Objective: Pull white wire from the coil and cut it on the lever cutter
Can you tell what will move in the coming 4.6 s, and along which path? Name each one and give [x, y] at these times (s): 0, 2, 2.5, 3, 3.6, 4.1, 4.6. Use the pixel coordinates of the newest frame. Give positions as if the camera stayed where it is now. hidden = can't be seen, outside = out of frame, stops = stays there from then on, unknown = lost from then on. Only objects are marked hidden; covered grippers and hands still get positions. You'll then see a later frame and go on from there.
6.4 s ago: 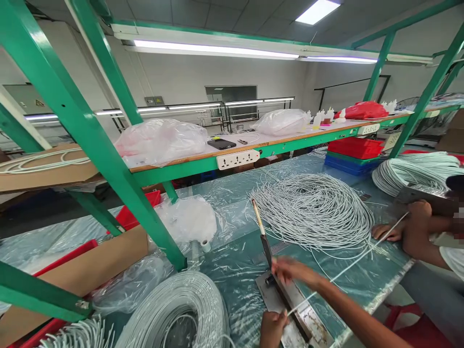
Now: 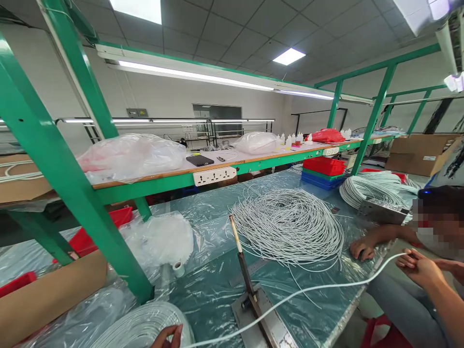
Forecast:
white wire strand: [297, 293] hidden [324, 298] [323, 281] [325, 280] [322, 279] [318, 276]
cutter lever with wooden handle: [240, 253] [240, 253] [240, 253] [242, 254] [245, 256] [275, 290] [288, 324]

